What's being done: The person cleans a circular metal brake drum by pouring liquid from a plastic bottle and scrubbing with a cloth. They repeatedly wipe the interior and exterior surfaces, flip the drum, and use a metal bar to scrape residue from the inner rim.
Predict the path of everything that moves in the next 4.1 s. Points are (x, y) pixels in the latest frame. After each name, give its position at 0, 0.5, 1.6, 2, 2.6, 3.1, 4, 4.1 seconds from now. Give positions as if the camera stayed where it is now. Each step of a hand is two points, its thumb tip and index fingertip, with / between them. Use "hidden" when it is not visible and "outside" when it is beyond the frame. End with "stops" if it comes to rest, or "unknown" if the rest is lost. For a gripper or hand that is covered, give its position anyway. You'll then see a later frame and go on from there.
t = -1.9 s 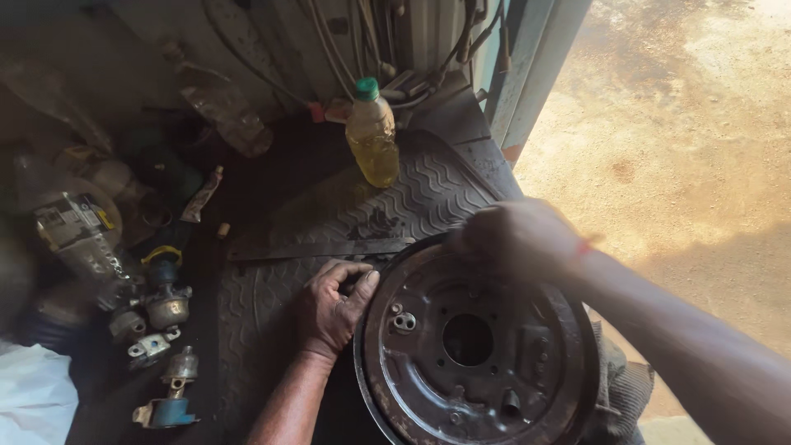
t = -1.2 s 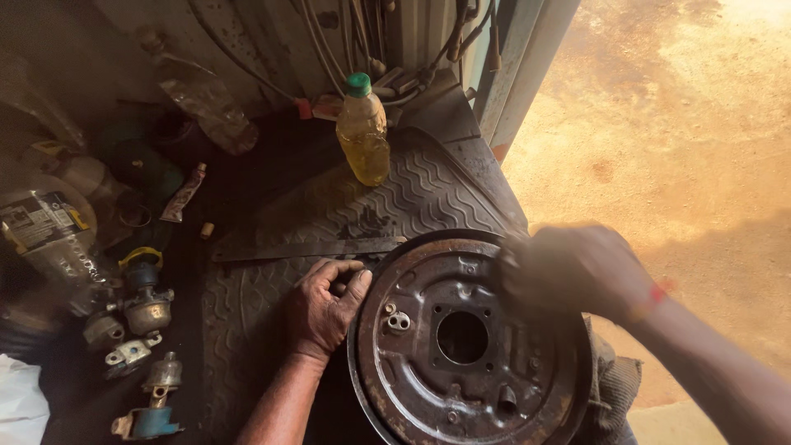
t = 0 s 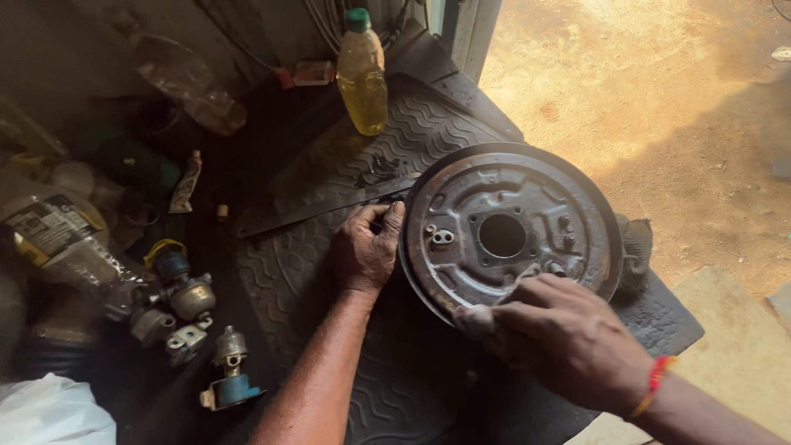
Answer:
green-capped bottle of yellow liquid: (362, 75) (362, 75) (362, 75) (362, 75) (362, 75) (367, 68) (668, 334) (686, 340)
dirty pinkish-grey cloth rag: (487, 321) (413, 289) (416, 229) (558, 299) (334, 259) (341, 105) (616, 357) (624, 365)
left hand: (401, 204)/(391, 214) (383, 213)/(388, 233) (381, 203)/(390, 227) (359, 218)/(383, 213) (326, 219)/(337, 228) (371, 73)/(348, 32) (692, 374)/(663, 315) (697, 381)/(669, 320)
right hand: (494, 340)/(485, 321) (404, 253)/(415, 253) (421, 222)/(422, 214) (594, 286)/(592, 285) (531, 341)/(532, 314) (539, 373)/(543, 347) (700, 355)/(649, 312) (718, 360)/(669, 317)

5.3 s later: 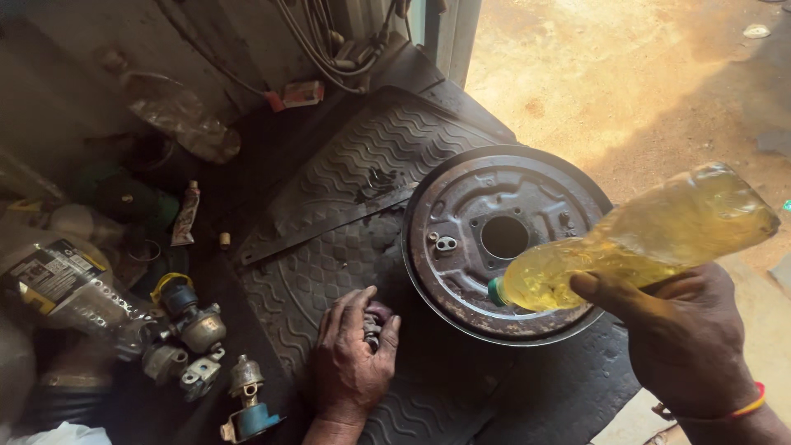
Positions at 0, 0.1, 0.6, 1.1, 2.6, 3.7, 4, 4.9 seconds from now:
green-capped bottle of yellow liquid: (637, 241) (624, 225) (539, 177) (683, 230) (493, 91) (360, 86) stops
dirty pinkish-grey cloth rag: (374, 326) (376, 325) (374, 325) (373, 317) (353, 311) (349, 300) (488, 281) (439, 203)
left hand: (395, 319)/(369, 288) (395, 320)/(369, 289) (394, 320)/(366, 289) (391, 312)/(366, 283) (371, 297)/(350, 282) (318, 278)/(333, 264) (471, 311)/(453, 264) (416, 290)/(390, 269)
right hand: (585, 284)/(582, 261) (565, 265)/(567, 246) (501, 219)/(498, 203) (633, 287)/(635, 262) (487, 98)/(488, 86) (427, 189)/(414, 144) (489, 293)/(480, 254) (460, 200)/(449, 192)

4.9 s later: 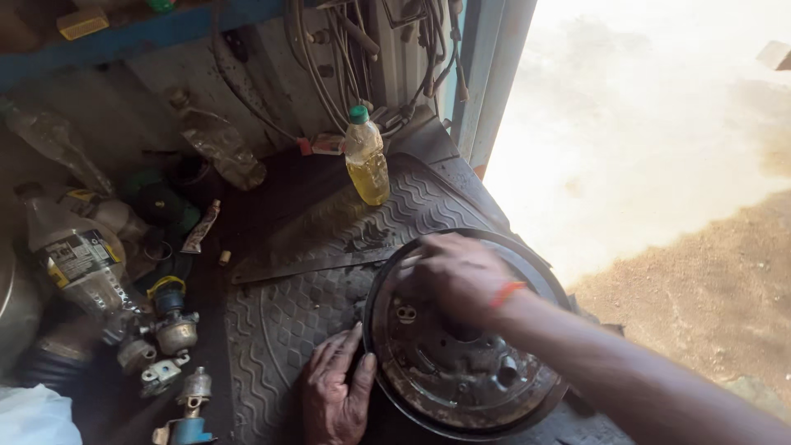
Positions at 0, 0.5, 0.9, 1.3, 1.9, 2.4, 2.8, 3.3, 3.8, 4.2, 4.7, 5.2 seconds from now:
round metal brake drum plate: (467, 336) (480, 330) (485, 320) (484, 319) (478, 323) (476, 325) (478, 323) (480, 321) (480, 322) (477, 320) (469, 329) (475, 323)
dirty pinkish-grey cloth rag: (413, 274) (384, 304) (411, 322) (392, 339) (479, 395) (492, 339) (423, 335) (399, 341) (445, 348) (412, 340) (408, 266) (450, 269)
left hand: (371, 352)/(357, 325) (371, 350)/(364, 324) (369, 352)/(366, 328) (370, 349)/(365, 331) (375, 346)/(362, 335) (374, 348)/(362, 340) (377, 347)/(365, 339) (378, 346)/(369, 347) (367, 347)/(365, 339) stops
right hand: (432, 276)/(425, 266) (396, 322)/(394, 325) (412, 387)/(409, 378) (394, 355)/(397, 342) (465, 422)/(462, 414) (514, 347)/(491, 333) (462, 350)/(429, 346) (417, 358)/(382, 322) (423, 387)/(370, 352) (404, 382)/(376, 362) (423, 313)/(397, 295) (469, 318)/(425, 287)

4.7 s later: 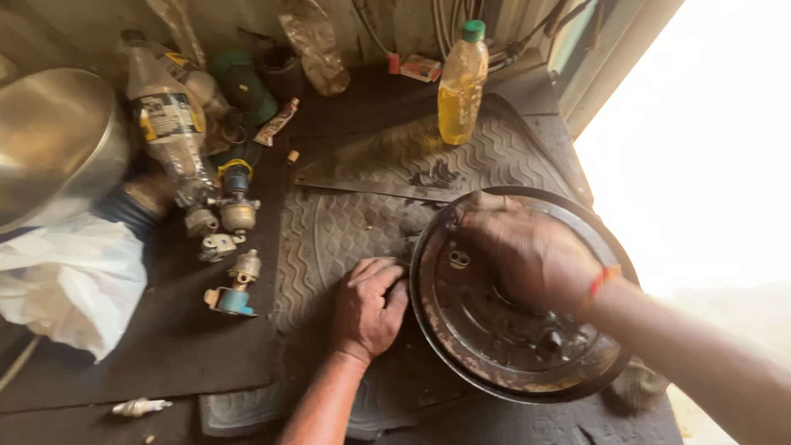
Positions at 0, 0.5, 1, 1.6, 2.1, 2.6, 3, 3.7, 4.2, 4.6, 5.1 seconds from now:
dirty pinkish-grey cloth rag: (482, 215) (519, 234) (562, 247) (584, 278) (542, 300) (549, 308) (554, 313) (536, 329) (526, 310) (517, 296) (496, 294)
left hand: (410, 285)/(409, 274) (407, 286)/(407, 273) (405, 292)/(408, 276) (405, 289)/(409, 273) (407, 288)/(409, 276) (412, 291)/(412, 277) (413, 291)/(412, 276) (413, 299)/(409, 286) stops
right hand: (481, 266)/(461, 241) (522, 289)/(487, 244) (580, 291)/(542, 239) (588, 287)/(571, 275) (551, 332)/(531, 316) (585, 314)/(568, 312) (553, 368)/(554, 361) (498, 416)/(510, 357) (481, 414)/(484, 341) (457, 413)/(465, 331) (448, 399)/(477, 298)

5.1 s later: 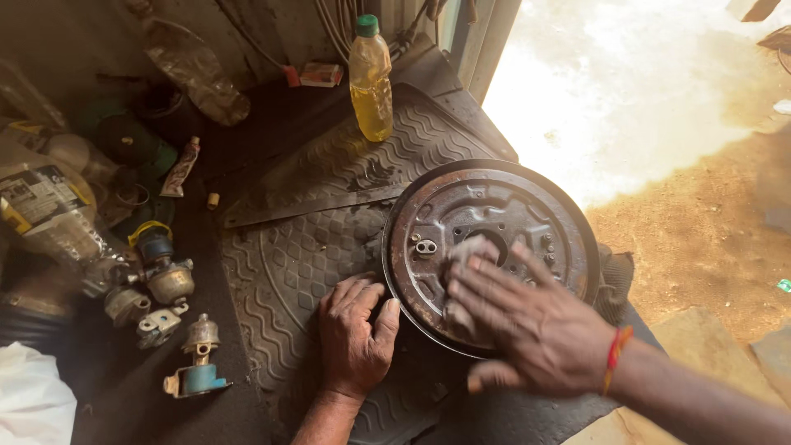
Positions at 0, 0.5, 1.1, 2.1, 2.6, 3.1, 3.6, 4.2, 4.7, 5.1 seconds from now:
dirty pinkish-grey cloth rag: (472, 266) (441, 252) (431, 258) (472, 156) (571, 173) (627, 253) (516, 301) (430, 216) (387, 220) (359, 269)
right hand: (464, 382)/(455, 275) (432, 373)/(403, 265) (439, 266)/(426, 222) (432, 247)/(429, 189) (503, 239)/(510, 178) (580, 348)/(583, 289) (499, 390)/(450, 329) (426, 268)/(421, 198) (379, 269)/(348, 229) (360, 274)/(348, 252)

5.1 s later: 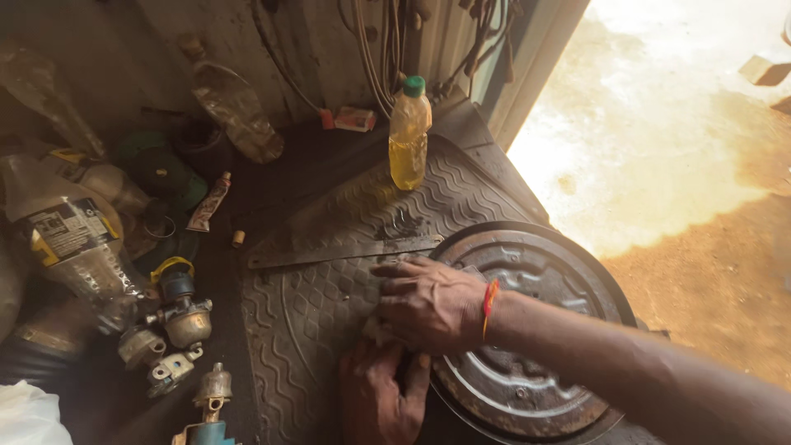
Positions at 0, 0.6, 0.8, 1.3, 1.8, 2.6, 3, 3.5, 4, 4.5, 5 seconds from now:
round metal brake drum plate: (524, 334) (533, 324) (539, 324) (521, 323) (519, 326) (480, 331) (503, 330) (504, 329) (497, 331) (494, 329) (491, 317)
dirty pinkish-grey cloth rag: (386, 328) (416, 300) (439, 237) (544, 247) (565, 273) (534, 189) (411, 242) (511, 246) (501, 236) (562, 285) (534, 264)
left hand: (423, 355)/(412, 338) (424, 335)/(416, 339) (429, 333)/(423, 350) (418, 339)/(414, 353) (414, 332)/(408, 345) (384, 378)/(365, 388) (500, 337)/(449, 282) (483, 321)/(457, 273) (478, 321)/(455, 270) (476, 318)/(451, 273) (493, 316)/(454, 270)
right hand: (386, 333)/(375, 308) (414, 307)/(401, 299) (458, 236)/(460, 219) (530, 242)/(524, 224) (548, 261)/(536, 246) (527, 187)/(512, 175) (411, 235)/(407, 228) (505, 253)/(504, 243) (496, 240)/(506, 232) (555, 284)/(546, 258) (532, 256)/(534, 238)

